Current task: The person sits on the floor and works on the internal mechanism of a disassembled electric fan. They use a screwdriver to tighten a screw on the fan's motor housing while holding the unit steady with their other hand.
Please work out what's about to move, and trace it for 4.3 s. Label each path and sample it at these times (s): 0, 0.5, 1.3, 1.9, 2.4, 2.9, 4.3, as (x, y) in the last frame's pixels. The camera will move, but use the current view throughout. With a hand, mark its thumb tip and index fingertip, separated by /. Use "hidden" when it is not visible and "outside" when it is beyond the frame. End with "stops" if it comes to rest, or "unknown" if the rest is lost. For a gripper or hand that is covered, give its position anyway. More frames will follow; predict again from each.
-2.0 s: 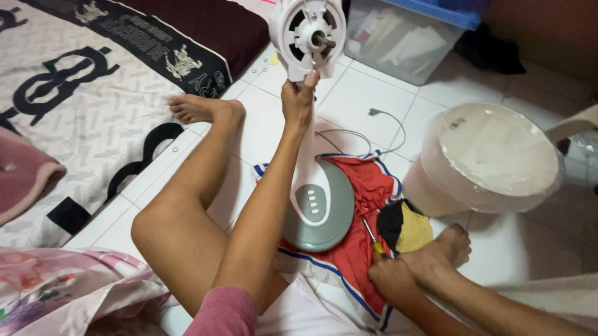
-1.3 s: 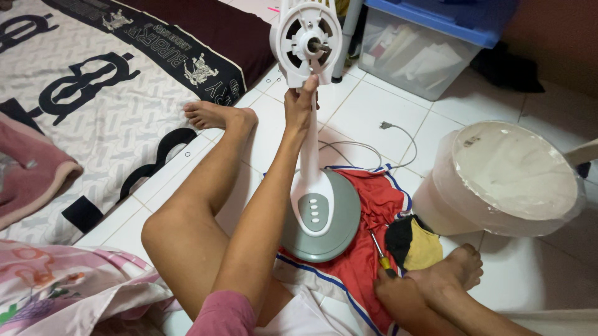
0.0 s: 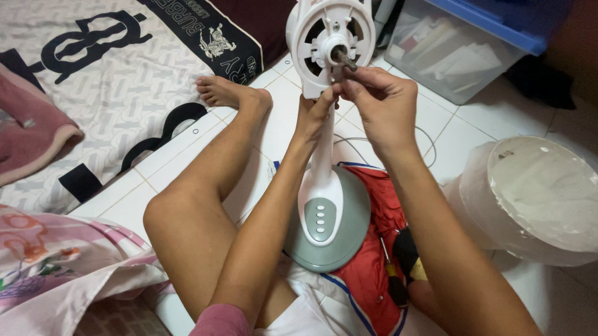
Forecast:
white electric fan with grey-green base: (329, 54) (332, 53) (341, 58) (344, 62) (345, 61) (328, 54) (341, 66)
black and yellow screwdriver: (392, 272) (392, 272) (392, 272) (392, 272) (392, 272) (381, 259) (385, 152)
left hand: (335, 89)/(337, 87) (340, 92)/(340, 95) (351, 98)/(339, 87) (355, 102)/(339, 88) (354, 103)/(340, 91) (341, 93)/(335, 81) (346, 99)/(335, 86)
right hand: (346, 82)/(343, 70) (341, 82)/(344, 71) (348, 90)/(355, 79) (350, 90)/(358, 81) (369, 111)/(378, 93) (384, 281)/(389, 263) (388, 186)/(404, 155)

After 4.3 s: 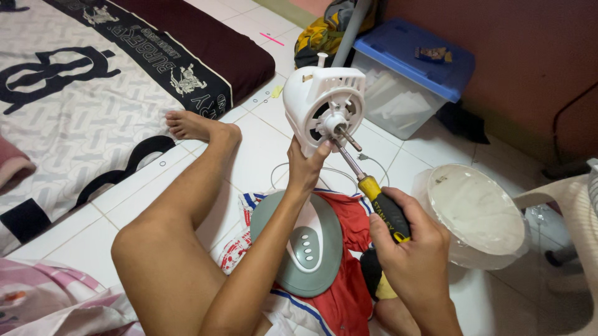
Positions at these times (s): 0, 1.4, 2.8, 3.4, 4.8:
black and yellow screwdriver: (371, 189) (368, 188) (376, 188) (388, 185) (393, 181)
right hand: (375, 217)/(386, 192) (378, 213)/(384, 195) (401, 195)/(396, 193) (383, 202)/(395, 185) (383, 204)/(422, 185)

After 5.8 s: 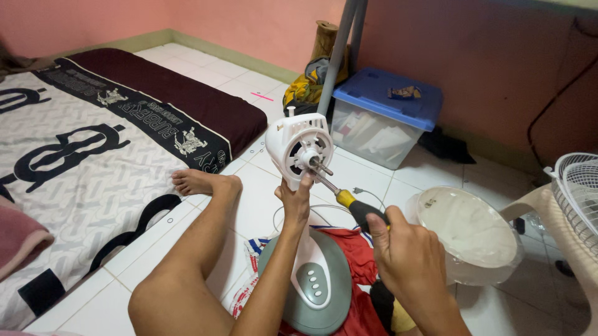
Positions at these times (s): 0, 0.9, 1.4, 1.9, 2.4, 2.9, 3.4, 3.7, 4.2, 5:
white electric fan with grey-green base: (300, 153) (299, 153) (299, 151) (301, 154) (300, 154) (295, 154) (296, 157) (295, 156) (307, 158) (311, 157)
black and yellow screwdriver: (347, 199) (343, 194) (346, 199) (350, 198) (347, 196) (346, 197) (347, 203) (342, 204) (358, 203) (360, 213)
left hand: (310, 175)/(305, 170) (310, 176)/(304, 170) (319, 181)/(308, 170) (324, 183)/(306, 170) (321, 180)/(304, 170) (319, 181)/(304, 172) (319, 183)/(303, 170) (319, 181)/(302, 169) (329, 185)/(307, 171) (334, 186)/(308, 167)
right hand: (369, 221)/(388, 224) (365, 220)/(394, 199) (377, 207)/(382, 231) (394, 197)/(381, 215) (367, 235)/(370, 202) (369, 220)/(396, 250) (363, 217)/(382, 201) (355, 240)/(371, 212) (368, 233)/(389, 207) (369, 223)/(384, 226)

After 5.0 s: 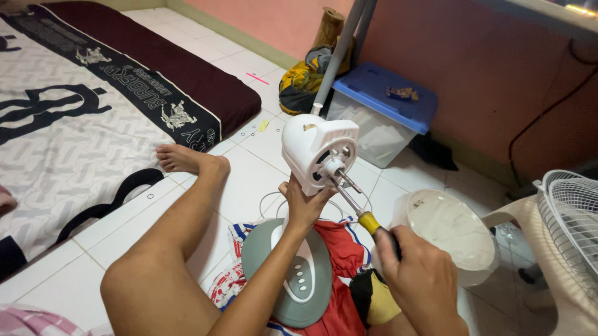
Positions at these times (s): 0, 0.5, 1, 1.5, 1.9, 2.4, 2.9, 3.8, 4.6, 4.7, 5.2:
left hand: (339, 189)/(313, 166) (344, 199)/(318, 168) (342, 196)/(314, 168) (342, 196)/(315, 171) (342, 196)/(317, 171) (342, 197)/(315, 170) (342, 197)/(313, 169) (344, 201)/(316, 169) (341, 197)/(314, 169) stops
right hand: (378, 234)/(391, 238) (393, 223)/(370, 238) (384, 247)/(381, 232) (362, 249)/(378, 227) (393, 233)/(371, 242) (381, 240)/(385, 226) (385, 243)/(378, 239) (371, 248)/(382, 236) (378, 263)/(394, 239) (377, 258)/(395, 238) (402, 247)/(396, 237)

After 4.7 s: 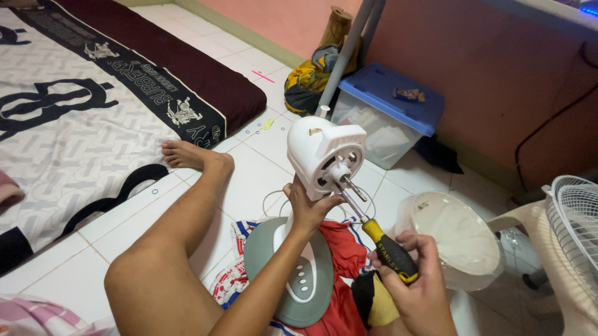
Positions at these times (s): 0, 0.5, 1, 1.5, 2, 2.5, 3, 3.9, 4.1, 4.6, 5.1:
white electric fan with grey-green base: (325, 160) (323, 158) (317, 157) (316, 155) (313, 156) (316, 158) stops
black and yellow screwdriver: (375, 231) (374, 227) (371, 220) (366, 219) (364, 218) (367, 222) (370, 227) (372, 225) (375, 227) (369, 226) (369, 227)
left hand: (346, 200)/(318, 170) (344, 197)/(319, 170) (340, 194)/(317, 170) (338, 190)/(312, 168) (337, 190)/(315, 170) (341, 192)/(318, 170) (344, 195)/(319, 171) stops
right hand: (381, 264)/(400, 244) (407, 252)/(401, 242) (407, 249)/(407, 252) (394, 248)/(406, 250) (390, 243)/(403, 258) (430, 238)/(390, 279) (384, 273)/(405, 240) (436, 242)/(387, 273) (398, 271)/(405, 232) (409, 251)/(395, 273) (425, 249)/(387, 254)

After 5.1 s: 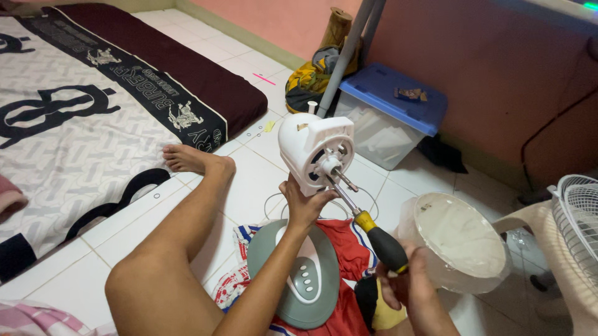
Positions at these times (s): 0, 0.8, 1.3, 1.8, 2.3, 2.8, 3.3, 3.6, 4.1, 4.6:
left hand: (340, 194)/(312, 168) (343, 201)/(315, 169) (342, 199)/(310, 167) (343, 200)/(316, 170) (340, 200)/(316, 171) (341, 202)/(317, 174) (341, 199)/(315, 173) (339, 199)/(317, 173) (339, 195)/(322, 174) (339, 194)/(322, 176)
right hand: (421, 243)/(384, 250) (388, 252)/(383, 276) (381, 251)/(374, 247) (380, 246)/(390, 228) (387, 242)/(374, 243) (365, 246)/(373, 225) (380, 235)/(376, 239) (363, 241)/(373, 225) (377, 228)/(371, 242) (383, 228)/(374, 235)

